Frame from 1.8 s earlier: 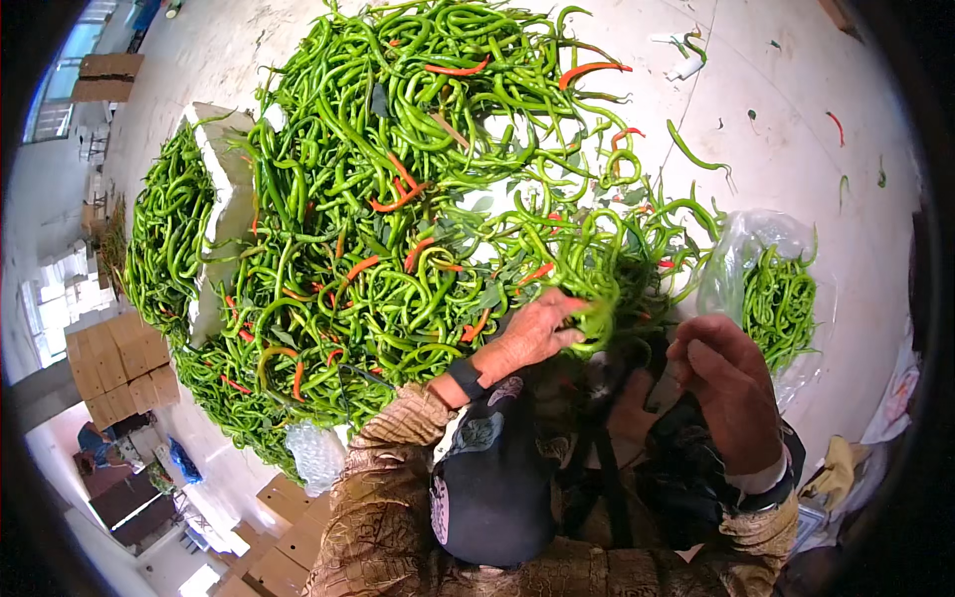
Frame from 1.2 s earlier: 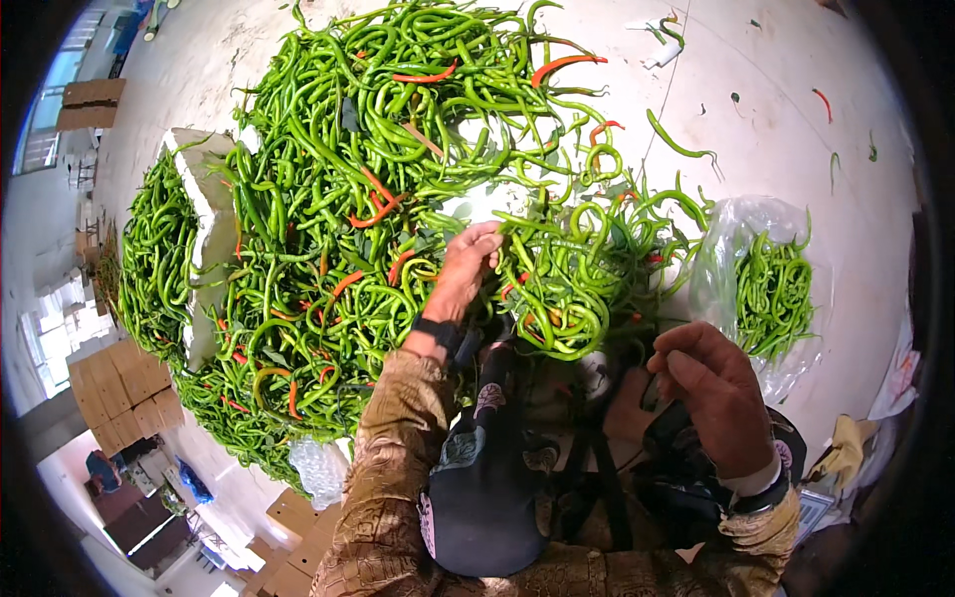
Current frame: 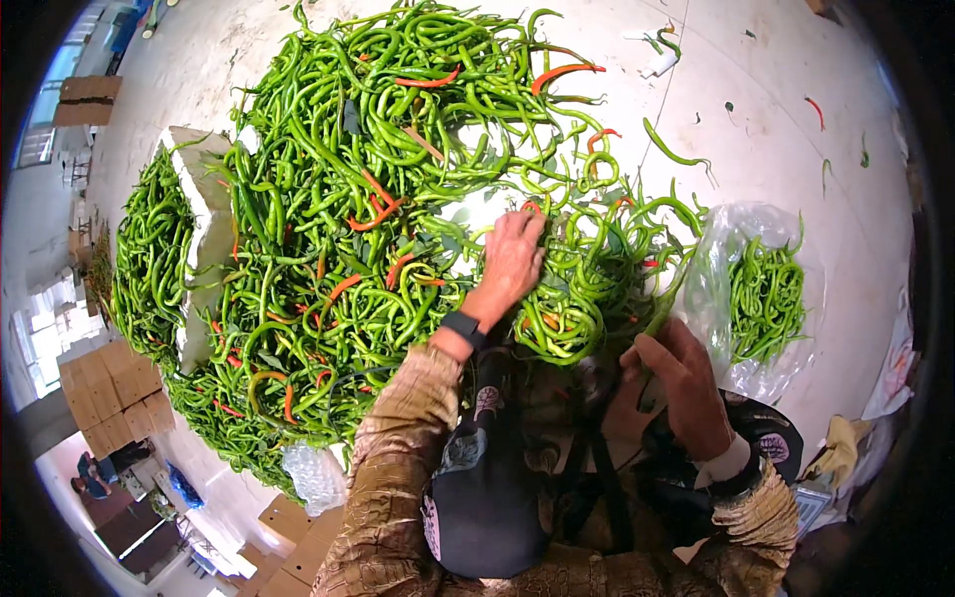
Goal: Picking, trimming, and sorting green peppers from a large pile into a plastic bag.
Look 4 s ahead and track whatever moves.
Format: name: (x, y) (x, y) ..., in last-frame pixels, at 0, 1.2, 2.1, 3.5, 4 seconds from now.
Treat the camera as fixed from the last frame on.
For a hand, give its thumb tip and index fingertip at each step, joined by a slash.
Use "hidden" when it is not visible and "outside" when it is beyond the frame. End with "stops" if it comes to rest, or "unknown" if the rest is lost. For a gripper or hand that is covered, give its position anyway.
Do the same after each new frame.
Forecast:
bunch of green peppers: (661, 310) (669, 350) (652, 352) (664, 352) (657, 351)
small heap of green peppers: (579, 291) (571, 287) (557, 284) (581, 260) (582, 289)
left hand: (540, 250)/(543, 219) (554, 307)/(563, 279) (426, 202)/(389, 163) (598, 325)/(606, 295) (368, 152)/(328, 141)
right hand: (646, 336)/(631, 333) (635, 373)/(634, 366) (618, 377)/(616, 374) (633, 374)/(629, 372) (626, 375)/(622, 368)

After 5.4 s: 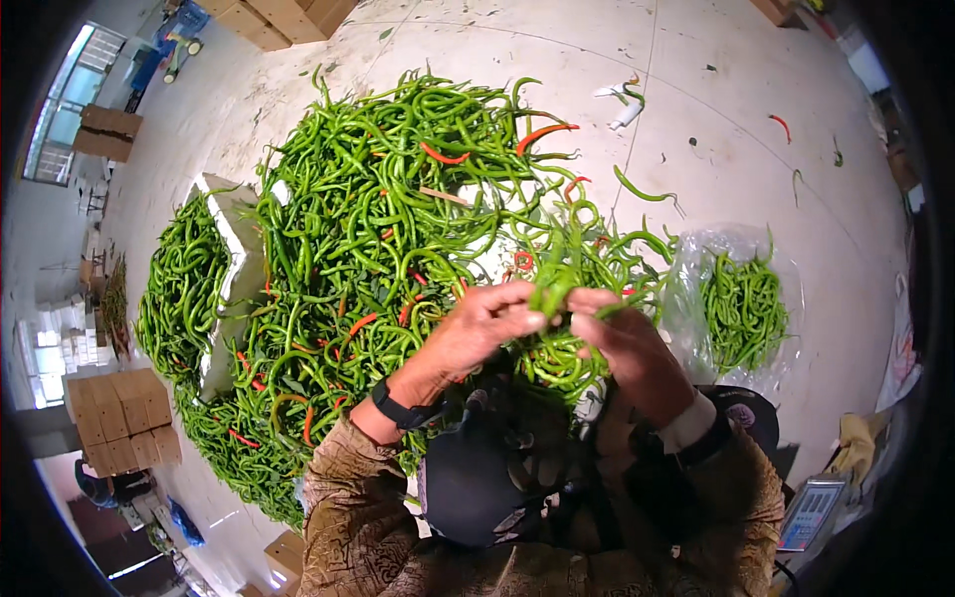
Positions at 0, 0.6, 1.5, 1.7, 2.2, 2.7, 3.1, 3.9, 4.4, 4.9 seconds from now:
bunch of green peppers: (564, 291) (628, 322) (596, 326) (614, 289) (710, 275) (776, 301) (820, 324) (843, 362) (820, 321) hidden
left hand: (546, 323)/(555, 312) (563, 265)/(568, 259) (557, 333)/(552, 323) (547, 327)/(551, 306) (510, 368)/(510, 357) (488, 373)/(490, 361) (480, 376)/(480, 362) (487, 377)/(482, 355) (499, 385)/(496, 355) (516, 391)/(522, 361)
right hand: (583, 322)/(569, 317) (614, 326)/(604, 323) (586, 330)/(578, 324) (607, 306)/(596, 302) (712, 291)/(685, 268) (791, 295)/(769, 262) (837, 317)/(818, 285) (823, 362)/(816, 347) (820, 313)/(805, 301) (751, 422)/(749, 392)

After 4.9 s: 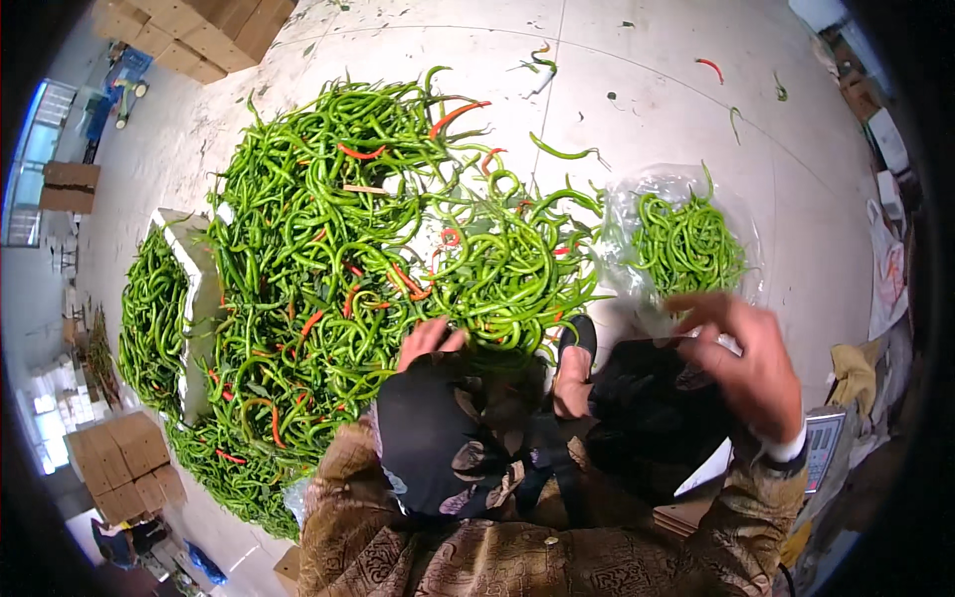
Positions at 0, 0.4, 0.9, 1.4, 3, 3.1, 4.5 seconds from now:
small heap of green peppers: (510, 276) (525, 269) (489, 210) (493, 199) stops
left hand: (459, 362)/(458, 330) (498, 347)/(523, 331) (479, 263)/(489, 251) (412, 355)/(414, 330) (449, 425)/(454, 417) (445, 423)/(450, 415) (422, 177)/(419, 146)
right hand: (689, 351)/(680, 318) (525, 438)/(504, 401) (526, 387)/(507, 351) (570, 307)/(563, 280) (513, 182)/(508, 187) (516, 171)/(510, 177) (506, 262)/(495, 258)

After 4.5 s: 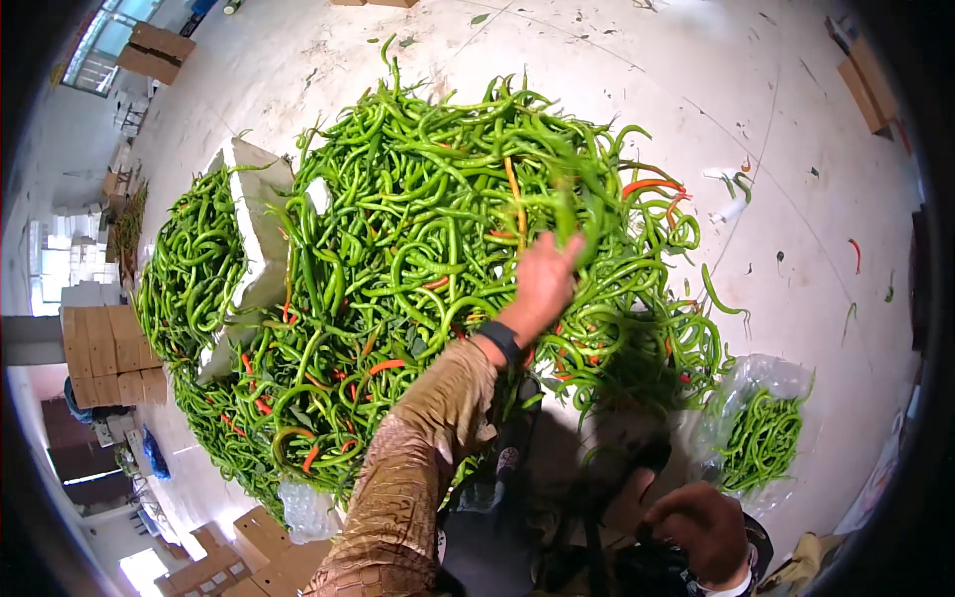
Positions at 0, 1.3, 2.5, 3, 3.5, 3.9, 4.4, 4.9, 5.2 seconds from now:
bunch of green peppers: hidden hidden (712, 440) (716, 443) (687, 454) (676, 396) (732, 414) (722, 420) (719, 425)
left hand: (562, 269)/(576, 235) (539, 304)/(545, 306) (576, 317)/(581, 308) (617, 324)/(625, 333) (652, 363)/(670, 353) (670, 378)/(685, 363) (650, 365)/(660, 339) (567, 270)/(567, 257) (617, 320)/(619, 320)
right hand: (666, 525)/(658, 515) (672, 520)/(662, 502) (726, 457)/(720, 433) (726, 459)/(721, 430) (672, 458)/(674, 430) (686, 413)/(677, 412) (713, 417)/(700, 412) (709, 431)/(702, 427) (702, 439)/(699, 423)

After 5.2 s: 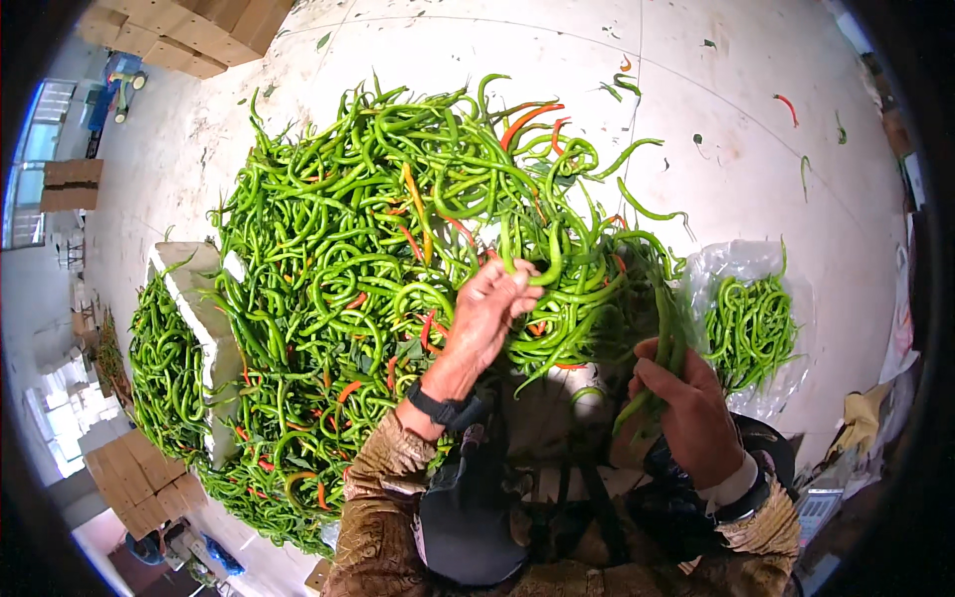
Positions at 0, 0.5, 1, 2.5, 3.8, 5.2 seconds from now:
bunch of green peppers: (664, 346) (637, 337) (647, 351) (706, 365) (663, 387) (701, 389)
left hand: (522, 270)/(527, 268) (600, 375)/(607, 362) (559, 358)/(574, 346) (538, 326)/(543, 305) (598, 450)/(621, 382) (595, 331)/(600, 325)
right hand: (646, 368)/(641, 350) (628, 359)/(617, 350) (635, 371)/(624, 359) (687, 364)/(678, 350) (664, 378)/(631, 339) (708, 393)/(679, 349)

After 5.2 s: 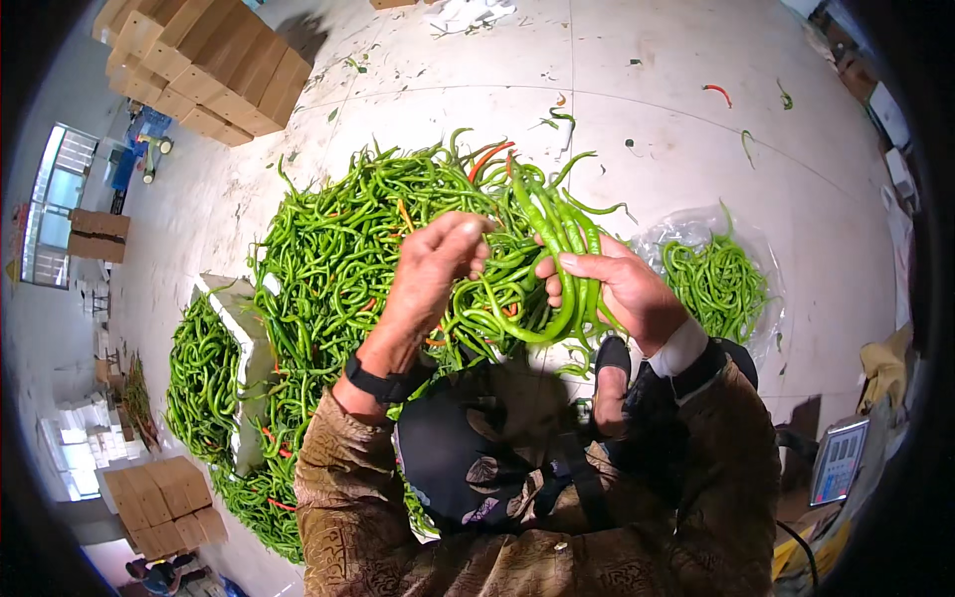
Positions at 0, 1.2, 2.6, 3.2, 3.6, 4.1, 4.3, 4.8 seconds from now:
bunch of green peppers: (567, 261) (634, 234) hidden hidden hidden hidden hidden hidden
left hand: (474, 228)/(488, 235) (544, 287)/(563, 286) (363, 456)/(370, 445) (394, 461)/(394, 448) (441, 321)/(441, 311) (519, 327)/(502, 324) (459, 296)/(451, 285) (470, 286)/(469, 278)
right hand: (565, 256)/(543, 240) (643, 215)/(619, 184) (749, 319)/(752, 327) (777, 397)/(755, 366) (596, 281)/(577, 268) (581, 266)/(574, 267) (583, 279)/(578, 283) (563, 297)/(562, 297)

